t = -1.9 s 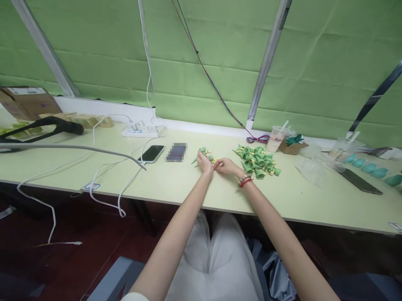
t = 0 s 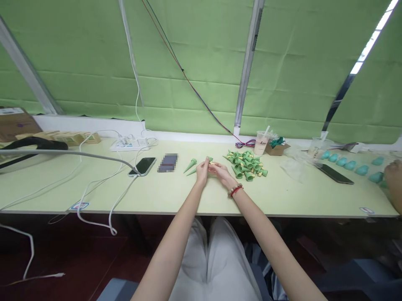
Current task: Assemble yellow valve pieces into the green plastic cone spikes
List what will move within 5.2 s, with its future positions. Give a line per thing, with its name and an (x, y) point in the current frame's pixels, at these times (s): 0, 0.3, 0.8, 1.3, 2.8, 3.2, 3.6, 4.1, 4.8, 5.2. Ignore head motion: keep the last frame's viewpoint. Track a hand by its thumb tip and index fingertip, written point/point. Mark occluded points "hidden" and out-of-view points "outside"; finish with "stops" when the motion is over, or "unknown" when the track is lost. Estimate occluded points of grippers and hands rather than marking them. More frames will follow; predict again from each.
right hand: (209, 166)/(212, 164) (210, 164)/(210, 164) (212, 164)/(209, 166) (213, 170)/(215, 171) (213, 162)/(211, 164) (213, 166)/(212, 165) (212, 166)/(215, 164) (214, 161)/(213, 163) (212, 167)/(212, 167) (213, 167)/(214, 167)

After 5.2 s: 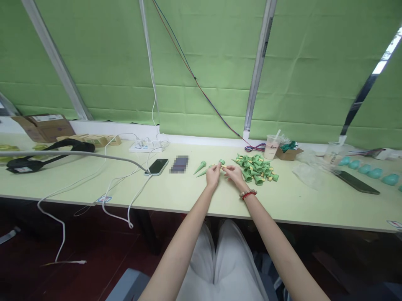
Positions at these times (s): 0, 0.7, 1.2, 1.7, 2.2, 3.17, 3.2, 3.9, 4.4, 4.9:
left hand: (221, 163)/(223, 170) (220, 163)/(223, 166) (220, 164)/(223, 167) (219, 163)/(222, 165) (224, 164)/(226, 166) (221, 162)/(223, 163) stops

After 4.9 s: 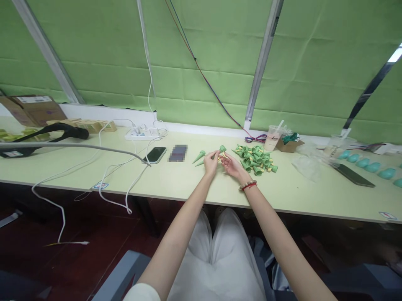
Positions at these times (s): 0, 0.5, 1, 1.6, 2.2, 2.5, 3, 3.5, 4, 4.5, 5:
green plastic cone spike: (221, 150) (221, 151) (221, 151) (222, 153) (219, 151) (217, 151) (218, 150) (219, 151) (219, 150) (211, 150) (206, 154)
left hand: (219, 152)/(221, 151) (220, 153)/(221, 153) (219, 153)/(221, 153) (220, 154)/(222, 153) (215, 152)/(217, 152) (214, 151)/(216, 151) (216, 152)/(217, 151) (217, 152)/(218, 151) (217, 151)/(217, 151) (210, 151)/(210, 151) (202, 160)/(204, 153)
right hand: (224, 153)/(220, 156) (223, 155)/(226, 157) (224, 152)/(223, 155) (223, 156)/(227, 159) (220, 155)/(222, 157) (221, 153)/(217, 158) (222, 155)/(223, 156) (223, 153)/(219, 154) (224, 155)/(223, 154) (226, 159)/(224, 156) (224, 165)/(221, 162)

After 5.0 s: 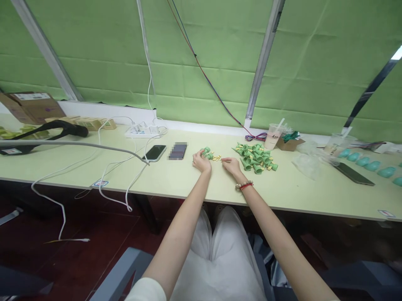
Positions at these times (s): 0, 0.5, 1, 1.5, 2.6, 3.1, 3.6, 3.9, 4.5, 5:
green plastic cone spike: hidden hidden hidden hidden (227, 160) (226, 146) (224, 146) (217, 153) (221, 162) (222, 163)
left hand: (202, 158)/(204, 151) (202, 158)/(207, 154) (209, 156)/(216, 154) (209, 156)/(215, 155) (216, 158)/(223, 153) (216, 154)/(219, 149) (212, 147)/(214, 146) (208, 145)/(217, 151) (220, 146)/(222, 158) (223, 149)/(224, 159)
right hand: (224, 163)/(221, 160) (233, 158)/(230, 155) (234, 163)/(230, 160) (235, 163)/(232, 160) (232, 155)/(234, 151) (233, 150)/(233, 151) (232, 149)/(231, 153) (222, 153)/(224, 161) (225, 153)/(226, 162) (226, 156)/(228, 164)

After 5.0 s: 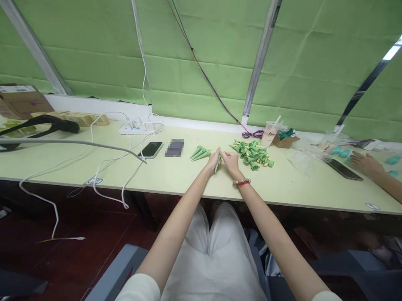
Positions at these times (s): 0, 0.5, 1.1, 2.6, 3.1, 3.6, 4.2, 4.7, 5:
left hand: (220, 146)/(221, 157) (225, 149)/(226, 148) (223, 147)/(223, 147) (217, 151)/(215, 152) (219, 152)/(216, 151) unknown
right hand: (223, 153)/(225, 161) (227, 151)/(227, 159) (223, 149)/(225, 157) (217, 154)/(219, 157) stops

